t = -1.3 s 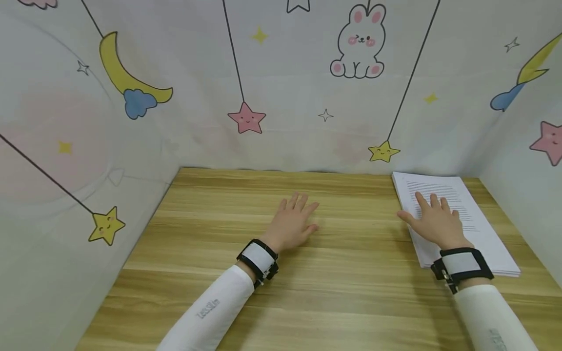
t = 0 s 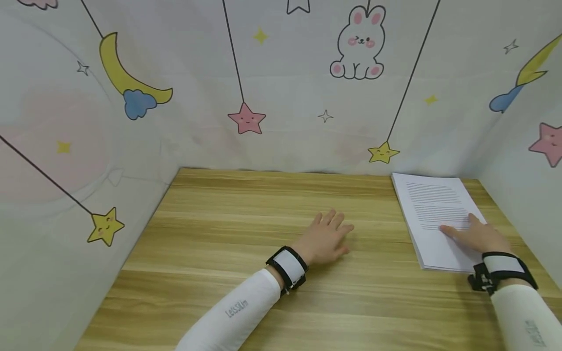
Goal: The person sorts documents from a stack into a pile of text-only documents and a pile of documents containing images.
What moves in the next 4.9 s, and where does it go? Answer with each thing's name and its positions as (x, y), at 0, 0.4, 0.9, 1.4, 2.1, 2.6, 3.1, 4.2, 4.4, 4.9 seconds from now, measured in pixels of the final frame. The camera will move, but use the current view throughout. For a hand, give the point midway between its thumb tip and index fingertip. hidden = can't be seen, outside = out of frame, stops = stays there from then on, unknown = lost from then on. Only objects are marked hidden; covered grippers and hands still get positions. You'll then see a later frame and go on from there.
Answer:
printed text sheet: (446, 218) (445, 219) (426, 219) (424, 219) (420, 219) (418, 219) (415, 218) (405, 210) (402, 207) (366, 200)
left hand: (345, 236) (348, 241) (355, 245) (370, 250) (398, 261) (396, 265) unknown
right hand: (450, 221) (448, 222) (435, 220) (429, 222) (444, 212) (441, 214) (444, 213) (435, 214) unknown

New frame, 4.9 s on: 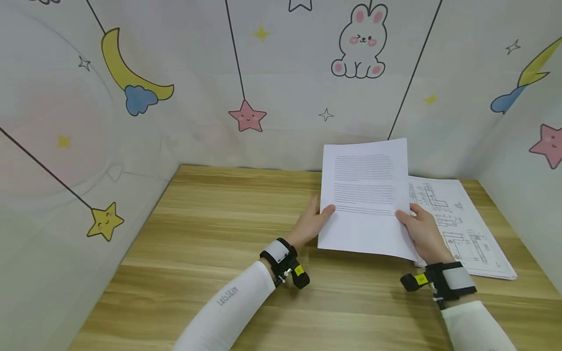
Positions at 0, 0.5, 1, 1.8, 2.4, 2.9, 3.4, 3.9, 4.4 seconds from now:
printed text sheet: (365, 199) (335, 198) (308, 198) (269, 199) (246, 206) stops
left hand: (324, 200) (300, 201) (273, 200) (234, 201) (211, 206) (208, 208) (210, 211) (220, 208) (254, 204)
right hand: (393, 205) (361, 203) (333, 201) (290, 204) (269, 210) (268, 210) (271, 213) (275, 213) (312, 206)

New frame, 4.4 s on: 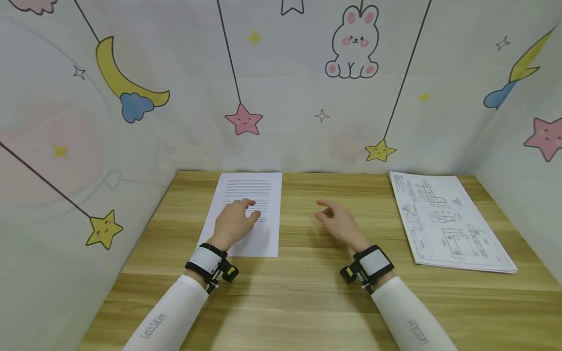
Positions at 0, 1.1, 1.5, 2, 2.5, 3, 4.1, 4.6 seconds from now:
left hand: (253, 207) (326, 225) (349, 239) (364, 252) (381, 259) (397, 261) (405, 268) unknown
right hand: (311, 206) (422, 203) (433, 219) (444, 224) (445, 225) (441, 226) (456, 226) (458, 227)

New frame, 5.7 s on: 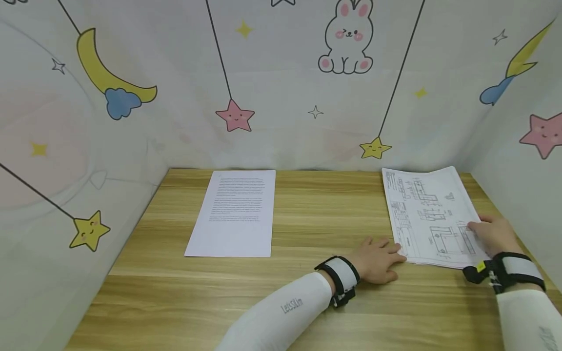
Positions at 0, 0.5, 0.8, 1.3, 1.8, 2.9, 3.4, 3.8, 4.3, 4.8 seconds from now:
technical drawing sheet: (435, 215) (435, 211) (436, 210) (434, 211) (433, 212) (432, 217) (430, 218) (430, 217) (419, 208) (390, 197)
left hand: (396, 266) (393, 248) (393, 234) (391, 226) (391, 221) (393, 231) (390, 227) (388, 228) (371, 222) (344, 216)
right hand: (467, 220) (472, 218) (471, 219) (468, 221) (466, 223) (465, 223) (463, 223) (463, 220) (462, 205) (411, 202)

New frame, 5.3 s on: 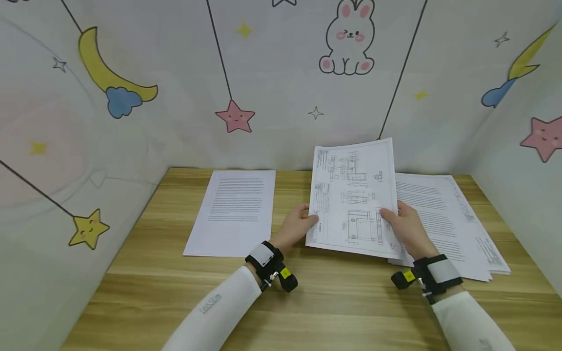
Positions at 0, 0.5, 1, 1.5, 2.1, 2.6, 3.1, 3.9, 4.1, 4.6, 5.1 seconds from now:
technical drawing sheet: (353, 198) (334, 204) (327, 210) (330, 214) stops
left hand: (313, 210) (295, 215) (291, 220) (292, 229) (294, 222) (325, 216) (363, 237) (399, 269) stops
right hand: (375, 203) (354, 209) (346, 211) (350, 212) (361, 216) (411, 209) (441, 222) (443, 229) (444, 227) (453, 220) (464, 223)

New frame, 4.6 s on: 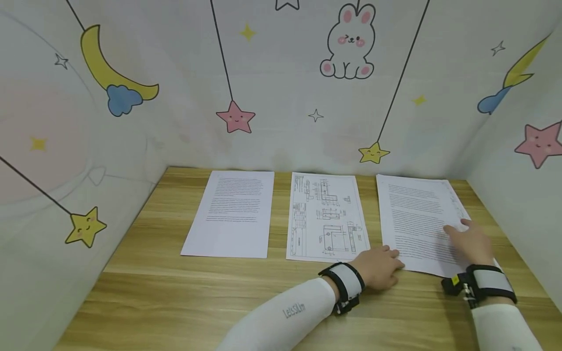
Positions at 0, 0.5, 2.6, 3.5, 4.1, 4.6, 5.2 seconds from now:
bunch of printed text sheets: (425, 224) (427, 225) (417, 212) (364, 202) (331, 203) (312, 205) (279, 204)
left hand: (394, 271) (393, 271) (375, 212) (334, 209) (299, 209) (283, 209) (249, 205)
right hand: (449, 223) (459, 226) (441, 228) (399, 201) (361, 192) (328, 202) (300, 205)

